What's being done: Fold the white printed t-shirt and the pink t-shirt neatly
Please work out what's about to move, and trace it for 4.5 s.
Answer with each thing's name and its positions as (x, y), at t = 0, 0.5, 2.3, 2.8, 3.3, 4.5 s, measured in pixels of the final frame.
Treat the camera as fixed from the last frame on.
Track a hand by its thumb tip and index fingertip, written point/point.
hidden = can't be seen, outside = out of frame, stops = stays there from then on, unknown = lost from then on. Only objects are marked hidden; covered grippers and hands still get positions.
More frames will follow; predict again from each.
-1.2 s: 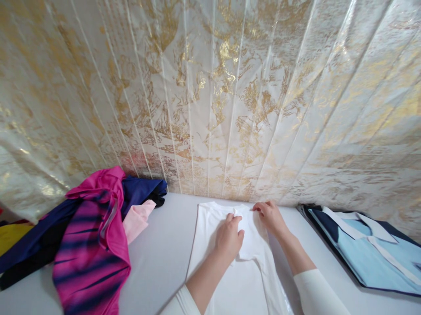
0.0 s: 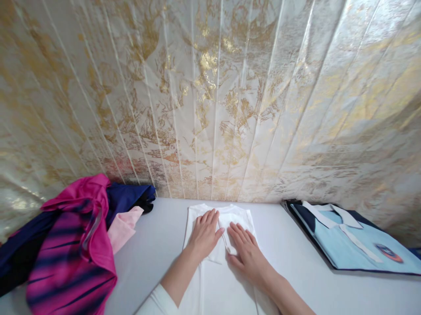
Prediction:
white t-shirt: (221, 271) (209, 279) outside (207, 308) (206, 299) (207, 275)
left hand: (221, 227)/(220, 213) (208, 224)/(209, 217) outside outside outside (262, 313)/(249, 263)
right hand: (232, 256)/(226, 230) (251, 259)/(240, 242) unknown

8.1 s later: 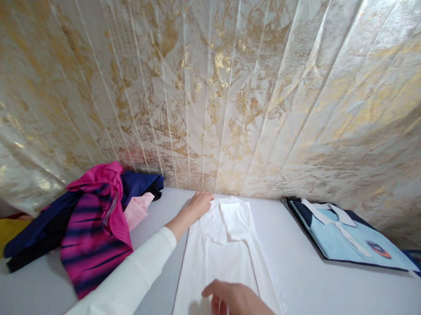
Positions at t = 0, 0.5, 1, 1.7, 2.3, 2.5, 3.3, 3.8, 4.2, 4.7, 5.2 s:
right hand: (216, 294)/(205, 282) (230, 233)/(225, 223) (240, 220)/(238, 213) (226, 224)/(229, 212) (232, 230)/(226, 226) (234, 227)/(228, 223) (255, 223)/(244, 213) (251, 227)/(238, 213) (245, 217)/(239, 206) (238, 218)/(239, 206) (237, 216)/(239, 205)

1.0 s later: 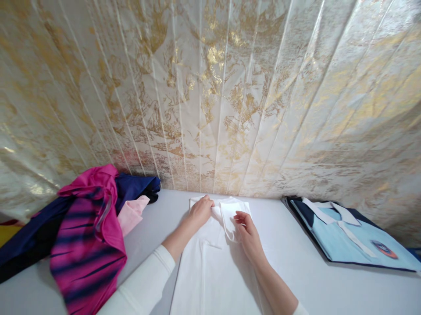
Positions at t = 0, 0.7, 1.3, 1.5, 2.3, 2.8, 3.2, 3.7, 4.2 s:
white t-shirt: (217, 261) (218, 262) (217, 260) (217, 263) (226, 264) (226, 263) (227, 262) (226, 265) (224, 267)
left hand: (218, 207)/(217, 201) (217, 203)/(217, 196) (210, 221)/(209, 208) (210, 220)/(207, 205) (222, 228)/(225, 216) (220, 222)/(222, 206) (230, 229)/(230, 216) (231, 235)/(229, 218) (227, 241)/(234, 237)
right hand: (239, 222)/(237, 215) (225, 226)/(228, 214) (231, 233)/(224, 228) (233, 230)/(226, 225) (255, 225)/(243, 214) (250, 229)/(237, 215) (244, 218)/(238, 207) (238, 219)/(239, 207) (237, 218)/(239, 205)

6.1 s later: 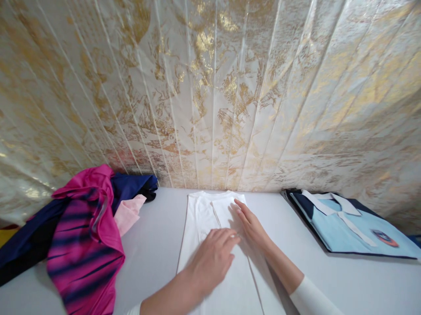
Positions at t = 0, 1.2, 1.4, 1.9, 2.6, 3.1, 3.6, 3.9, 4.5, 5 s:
white t-shirt: (220, 255) (220, 260) (220, 260) (219, 258) (220, 259) (221, 262) (218, 257) (220, 268) (224, 307) (224, 302)
left hand: (234, 257)/(243, 244) (228, 241)/(233, 232) (228, 241)/(230, 238) (240, 259)/(240, 240) (240, 240)/(243, 239) (237, 239)/(241, 244) outside/(268, 305) outside (204, 288)/(206, 255) outside/(210, 284)
right hand: (238, 209)/(233, 199) (244, 244)/(231, 230) (246, 247)/(235, 220) (247, 244)/(239, 217) (249, 239)/(242, 218) (244, 240)/(237, 219) (240, 226)/(235, 212) (240, 220)/(238, 208) (233, 265)/(239, 238) (230, 289)/(233, 254)

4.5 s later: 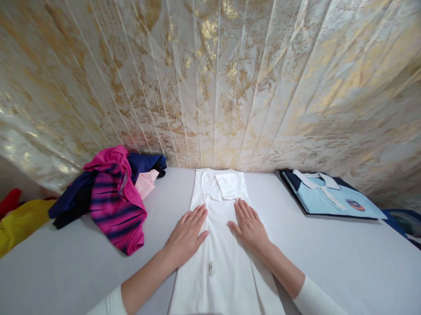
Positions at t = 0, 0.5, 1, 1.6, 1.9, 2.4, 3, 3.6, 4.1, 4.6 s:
white t-shirt: (222, 245) (222, 241) (222, 241) (220, 210) (222, 213) (218, 216) stops
left hand: (208, 232)/(209, 213) (210, 253)/(212, 229) (212, 259)/(217, 235) (211, 220)/(213, 205) (212, 218)/(218, 209) (245, 268)/(251, 254) (264, 282)/(264, 259) (261, 269)/(261, 257) (254, 255)/(257, 255) (258, 259)/(256, 260)
right hand: (230, 221)/(235, 204) (227, 235)/(230, 213) (231, 249)/(230, 224) (226, 212)/(226, 198) (241, 206)/(232, 201) (237, 220)/(229, 222) (236, 216)/(231, 208) (245, 216)/(235, 209) stops

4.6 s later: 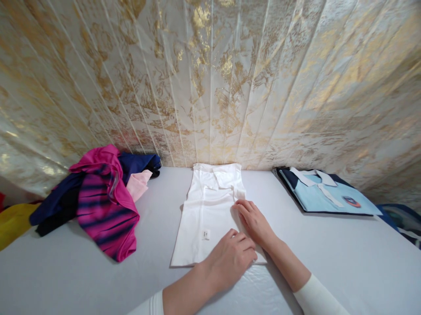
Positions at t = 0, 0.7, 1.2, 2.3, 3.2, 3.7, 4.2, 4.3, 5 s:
white t-shirt: (214, 217) (217, 218) (218, 237) (216, 221) (214, 221) (211, 215) stops
left hand: (256, 262)/(254, 262) (198, 234)/(206, 223) (203, 269)/(206, 240) (252, 251)/(256, 240) (246, 268)/(245, 236) (223, 237)/(233, 228) (203, 191)/(206, 181) (198, 183)/(202, 177) (196, 172)/(196, 167)
right hand: (243, 213)/(232, 209) (235, 222)/(227, 210) (228, 256)/(229, 230) (237, 172)/(239, 171) (224, 199)/(225, 187) (224, 206)/(222, 192) (208, 238)/(208, 210) stops

